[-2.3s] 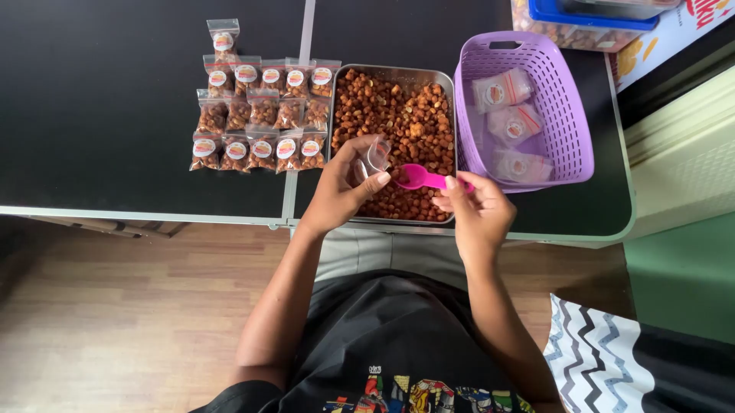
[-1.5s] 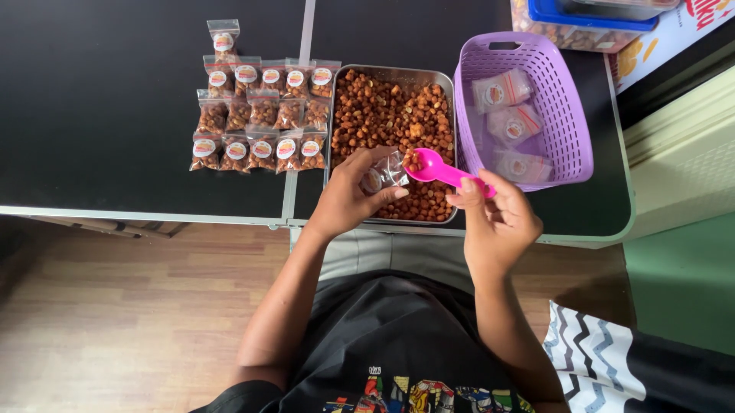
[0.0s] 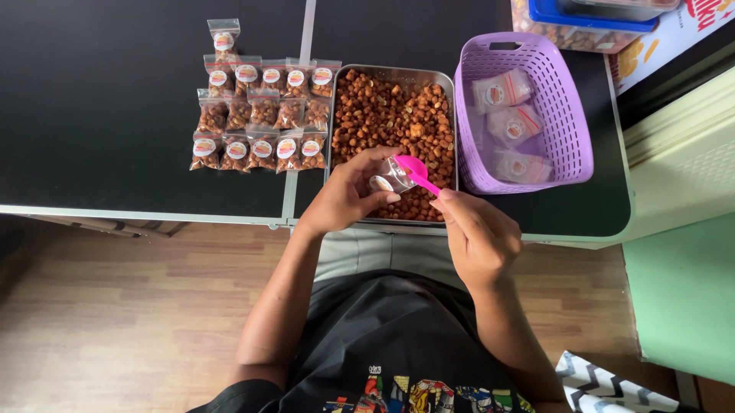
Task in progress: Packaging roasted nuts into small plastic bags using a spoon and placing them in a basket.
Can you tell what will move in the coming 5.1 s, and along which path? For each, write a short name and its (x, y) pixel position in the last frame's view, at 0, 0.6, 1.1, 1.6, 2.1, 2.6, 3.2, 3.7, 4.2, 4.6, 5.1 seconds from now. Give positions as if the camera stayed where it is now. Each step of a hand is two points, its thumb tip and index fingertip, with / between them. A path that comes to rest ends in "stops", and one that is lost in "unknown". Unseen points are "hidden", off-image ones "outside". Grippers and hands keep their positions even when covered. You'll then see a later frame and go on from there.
pink plastic spoon: (421, 180) (443, 170) (440, 174) (438, 177) (434, 186) (435, 187) (430, 178) (418, 174) (413, 174) (418, 171) (441, 165)
small clear zip bag with round label: (389, 178) (392, 175) (384, 170) (383, 164) (374, 166) (370, 162) (364, 157) (368, 161) (370, 162) (372, 164) (374, 167)
left hand: (396, 200)/(399, 152) (393, 200)/(390, 153) (393, 187)/(391, 153) (393, 178)/(391, 146) (396, 187)/(382, 139) (387, 178)/(381, 143) (372, 165)/(371, 132) (380, 174)/(378, 139) (381, 175)/(377, 139) (384, 178)/(380, 138) (398, 188)/(386, 137)
right hand: (434, 197)/(436, 190) (465, 190)/(471, 186) (458, 182)/(466, 182) (453, 182)/(460, 180) (443, 188)/(453, 177) (441, 188)/(450, 176) (438, 182)/(448, 172) (427, 178)/(435, 170) (422, 172)/(430, 167) (433, 172)/(440, 168) (470, 171)/(479, 163)

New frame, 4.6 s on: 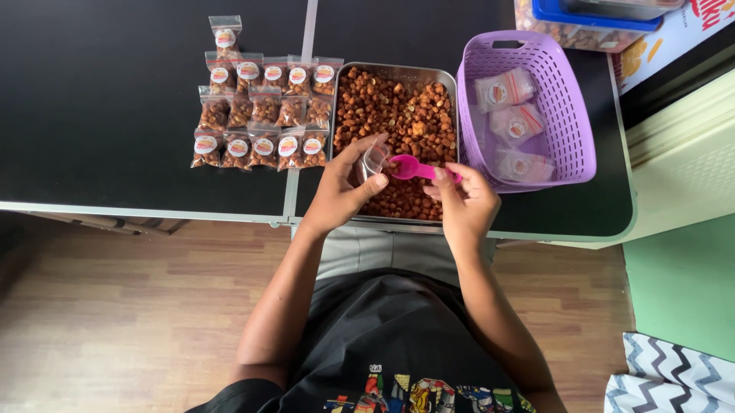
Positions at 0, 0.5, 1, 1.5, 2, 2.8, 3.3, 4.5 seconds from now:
pink plastic spoon: (420, 170) (443, 163) (435, 171) (417, 178) (432, 167) (447, 169) (429, 184) (419, 189)
small clear zip bag with round label: (374, 162) (377, 165) (381, 171) (384, 174) (392, 171) (389, 167) (379, 153) (359, 156)
left hand: (387, 176)/(382, 136) (401, 186)/(388, 135) (405, 195)/(391, 148) (406, 200)/(396, 150) (395, 192)/(396, 143) (401, 193)/(393, 148) (381, 168)/(381, 133) (368, 163)/(370, 129)
right hand: (436, 170)/(443, 166) (473, 170)/(482, 162) (453, 180)/(469, 170) (428, 195)/(430, 187) (448, 186)/(455, 184) (468, 182)/(479, 179) (441, 186)/(448, 177) (435, 184)/(438, 179)

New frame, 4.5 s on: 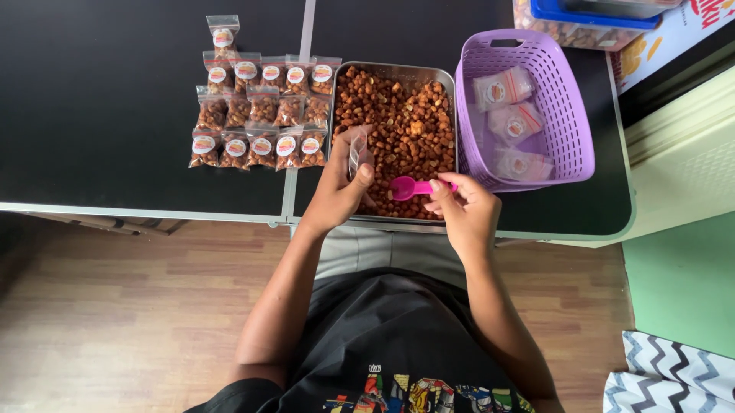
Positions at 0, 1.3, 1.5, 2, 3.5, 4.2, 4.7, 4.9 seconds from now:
pink plastic spoon: (418, 188) (412, 181) (410, 181) (412, 177) (428, 176) (411, 172) (437, 167) (431, 174)
small clear zip bag with round label: (358, 155) (359, 153) (360, 154) (367, 157) (381, 170) (379, 170) (355, 159) (355, 157)
left hand: (367, 162)/(369, 128) (366, 168)/(366, 139) (375, 172)/(366, 136) (379, 175)/(371, 138) (408, 191)/(396, 143) (405, 192)/(396, 145) (329, 142)/(376, 137) (329, 141)/(376, 135)
right hand: (434, 183)/(438, 178) (423, 181)/(427, 174) (423, 177)/(429, 172) (427, 171)/(433, 167) (440, 186)/(449, 177) (420, 190)/(418, 187) (450, 178)/(457, 173) (441, 178)/(449, 170)

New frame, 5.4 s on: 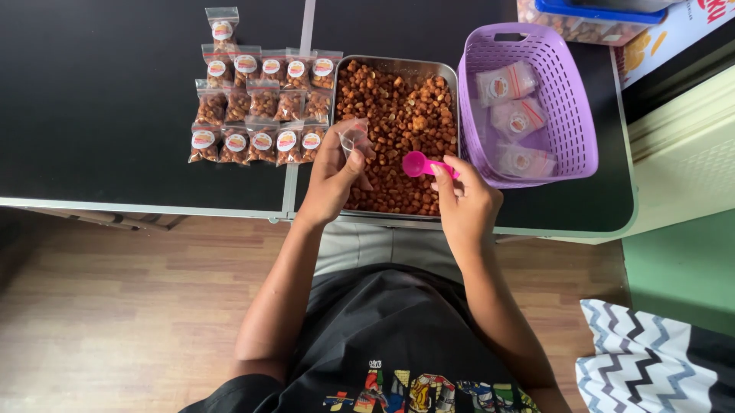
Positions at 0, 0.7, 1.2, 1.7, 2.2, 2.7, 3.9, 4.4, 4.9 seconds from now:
pink plastic spoon: (427, 166) (408, 162) (412, 162) (416, 164) (419, 162) (429, 160) (426, 166) (408, 166) (434, 159)
small clear zip bag with round label: (355, 145) (356, 142) (357, 142) (358, 142) (361, 144) (364, 152) (383, 162) stops
left hand: (358, 149)/(363, 121) (348, 145)/(364, 120) (349, 146)/(365, 119) (351, 147)/(365, 121) (368, 154)/(367, 126) (380, 162)/(374, 134) (402, 176)/(393, 146) (406, 183)/(395, 149) (397, 180)/(398, 140)
right hand: (437, 168)/(446, 159) (409, 173)/(412, 163) (414, 171)/(418, 165) (428, 162)/(431, 160) (432, 159)/(437, 156) (452, 159)/(457, 155) (440, 175)/(451, 167) (415, 185)/(418, 178) (447, 178)/(452, 175)

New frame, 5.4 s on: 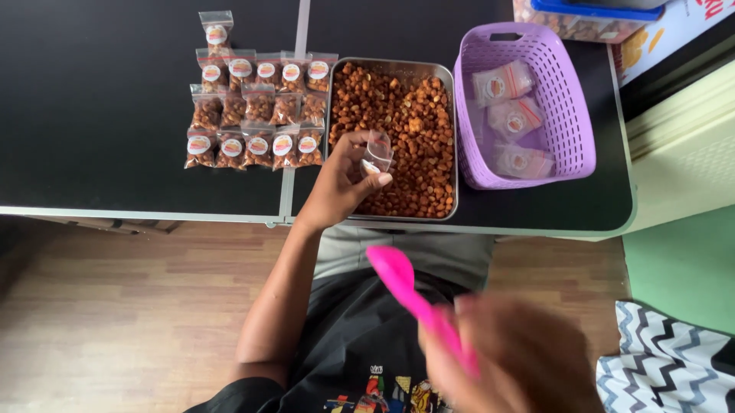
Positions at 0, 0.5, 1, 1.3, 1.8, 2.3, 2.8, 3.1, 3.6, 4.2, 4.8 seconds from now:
pink plastic spoon: (416, 303) (383, 332) (343, 367) (450, 206) (423, 183) (405, 189) (402, 187) (407, 186) (449, 156) (400, 160) (397, 157)
small clear zip bag with round label: (376, 157) (379, 155) (374, 153) (372, 158) (365, 149) (364, 159) (352, 149) (349, 148) (366, 159) stops
left hand: (388, 175)/(379, 141) (391, 177)/(381, 137) (387, 171)/(377, 134) (389, 176)/(377, 132) (382, 163)/(374, 134) (387, 167)/(375, 156) (364, 158)/(363, 135) (360, 156)/(360, 133) (388, 176)/(377, 146) (390, 181)/(377, 148) (380, 169)/(376, 140)

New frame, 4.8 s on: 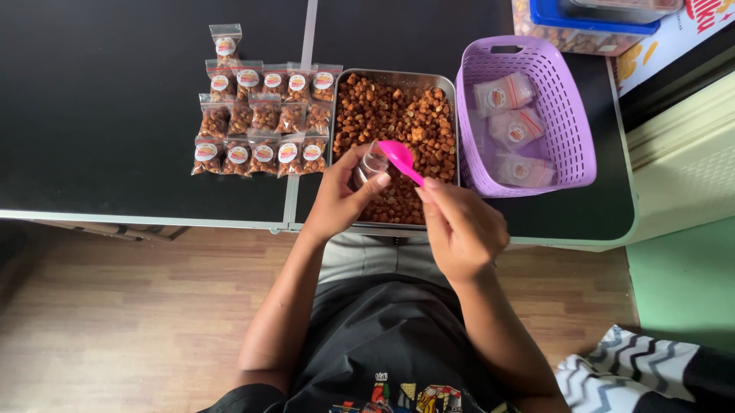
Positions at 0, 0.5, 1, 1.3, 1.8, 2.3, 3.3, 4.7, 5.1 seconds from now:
pink plastic spoon: (404, 165) (438, 172) (419, 195) (410, 192) (397, 193) (394, 192) (422, 178) stops
left hand: (386, 177)/(382, 150) (364, 163)/(378, 144) (375, 174)/(373, 149) (382, 180)/(377, 148) (373, 172)/(371, 142) (371, 169)/(369, 140) (374, 172)/(370, 142) (403, 192)/(388, 152) (402, 191)/(387, 153)
right hand: (426, 186)/(424, 180) (461, 184)/(465, 182) (432, 192)/(433, 184) (427, 190)/(426, 185) (412, 187)/(412, 186) (411, 184)/(410, 181) (451, 171)/(452, 168) (441, 180)/(450, 172) (432, 185)/(441, 180)

